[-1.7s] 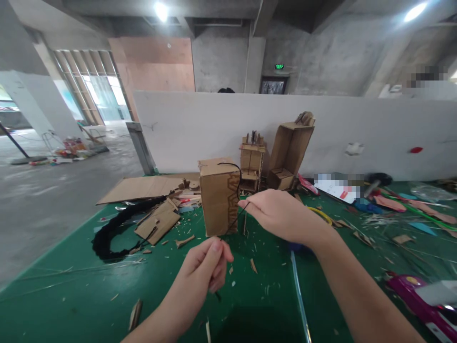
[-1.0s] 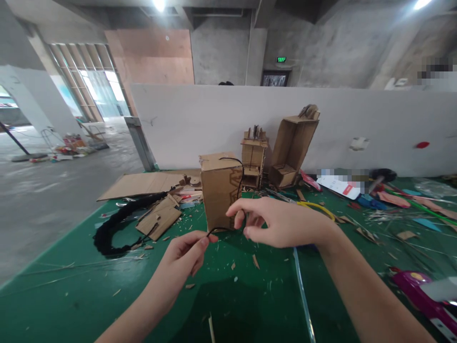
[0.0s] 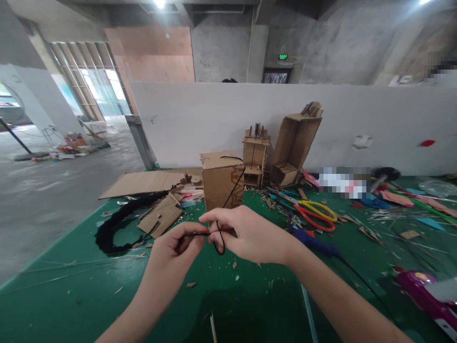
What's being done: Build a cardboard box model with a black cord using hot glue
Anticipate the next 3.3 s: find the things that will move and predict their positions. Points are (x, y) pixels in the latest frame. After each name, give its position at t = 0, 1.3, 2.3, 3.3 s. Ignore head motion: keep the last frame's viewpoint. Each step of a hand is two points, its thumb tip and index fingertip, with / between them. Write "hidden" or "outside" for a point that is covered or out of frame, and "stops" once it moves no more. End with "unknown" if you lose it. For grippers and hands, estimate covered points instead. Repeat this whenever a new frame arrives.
black cord: (224, 206) (244, 213) (251, 175) (239, 235)
left hand: (208, 235)/(207, 232) (244, 242)/(247, 240) (166, 281)/(167, 298) (239, 273)/(239, 293)
right hand: (223, 235)/(198, 231) (249, 232)/(237, 238) (268, 191)/(278, 203) (254, 228)/(236, 231)

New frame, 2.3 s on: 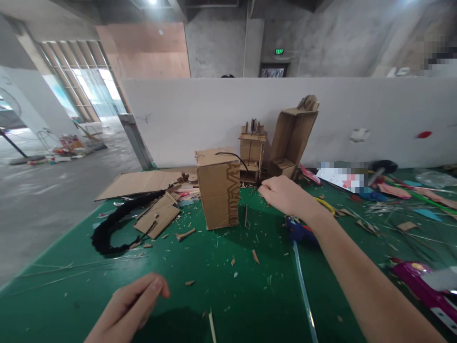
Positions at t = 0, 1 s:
black cord: (247, 171) (235, 232)
left hand: (162, 281)/(164, 298) (235, 270)/(236, 290)
right hand: (264, 187)/(274, 198) (250, 224)/(232, 228)

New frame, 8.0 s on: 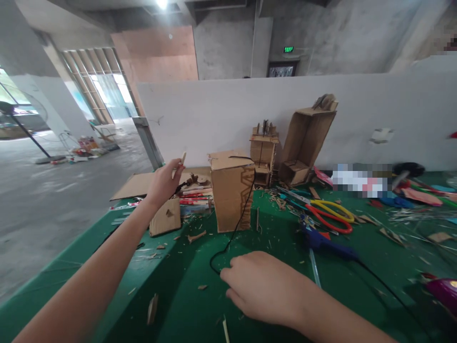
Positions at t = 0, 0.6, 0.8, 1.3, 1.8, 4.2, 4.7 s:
wooden chopstick: hidden (190, 181) (180, 160) (221, 222) (161, 216) (259, 206) (256, 234)
wooden chopstick: hidden hidden hidden (226, 222) (343, 191) hidden hidden
left hand: (183, 169)/(182, 164) (196, 180)/(193, 193) (186, 167)/(191, 177) (216, 237)/(207, 260) (156, 231)/(153, 237) (260, 223)/(241, 220) (243, 244)/(244, 254)
right hand: (234, 293)/(239, 294) (232, 293)/(238, 293) (233, 288)/(239, 289) (235, 209)/(218, 199) (393, 131)/(378, 146) (254, 202)/(267, 231) (323, 170)/(320, 183)

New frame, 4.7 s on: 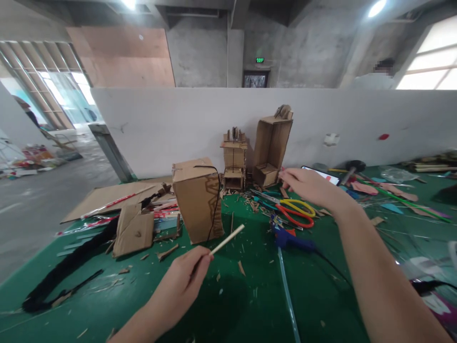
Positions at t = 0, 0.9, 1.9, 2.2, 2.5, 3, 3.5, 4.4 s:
wooden chopstick: (224, 242) (236, 262) (224, 243) (226, 245) (223, 243) (201, 223) (214, 231) (228, 245)
blue hot glue gun: (291, 240) (272, 261) (238, 227) stops
teal-handled cutting pliers: (267, 202) (267, 202) (266, 190) (270, 183) (278, 169) (248, 224) (245, 242) (296, 201)
left hand: (211, 255)/(213, 264) (213, 275)/(221, 273) (205, 261)/(211, 259) (206, 262)/(212, 259) (203, 260)/(210, 257) (192, 250)/(200, 239) (199, 256)/(207, 244) (207, 266)/(217, 263)
right hand: (281, 175)/(282, 186) (284, 270)/(273, 252) (271, 191)/(272, 196) unknown

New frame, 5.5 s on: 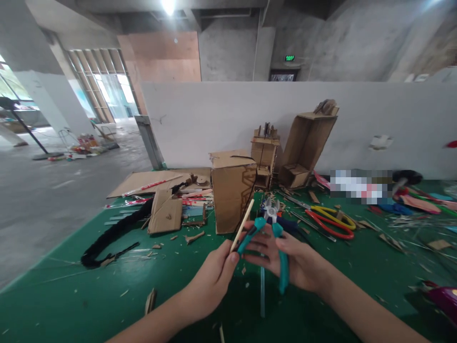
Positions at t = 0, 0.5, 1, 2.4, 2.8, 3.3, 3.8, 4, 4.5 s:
wooden chopstick: (241, 227) (231, 212) (251, 228) (235, 230) hidden hidden hidden hidden hidden
teal-handled cutting pliers: (269, 230) (275, 228) (261, 242) (246, 259) (239, 269) (240, 268) (232, 267) stops
left hand: (238, 254)/(241, 264) (224, 239)/(232, 238) (236, 248)/(243, 245) unknown
right hand: (267, 241)/(251, 228) (275, 237)/(263, 216) (264, 251)/(250, 232) (230, 266)/(229, 269) (225, 259)/(221, 271) (225, 260)/(221, 277) (226, 263)/(210, 264) (229, 262)/(213, 265) (228, 260)/(214, 265)

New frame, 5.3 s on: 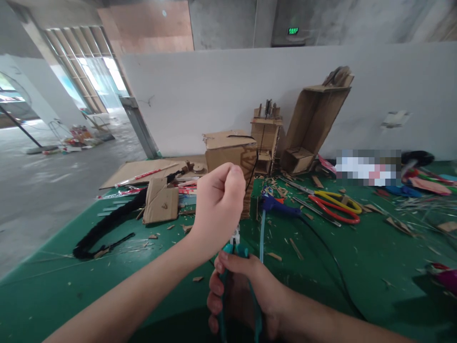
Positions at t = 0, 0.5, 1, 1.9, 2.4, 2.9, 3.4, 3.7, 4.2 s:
left hand: (238, 168)/(226, 194) (238, 168)/(218, 189) (235, 170)/(214, 187) (235, 171)/(213, 186) (236, 171)/(213, 184) (239, 171)/(215, 185) (244, 172)/(218, 187) (250, 177)/(221, 193) (251, 177)/(221, 195)
right hand: (223, 252)/(220, 271) (224, 252)/(215, 267) (229, 258)/(207, 271) (227, 254)/(209, 272) (227, 253)/(208, 272) (226, 251)/(209, 270) (225, 245)/(211, 271) (223, 250)/(214, 275) (225, 250)/(218, 271)

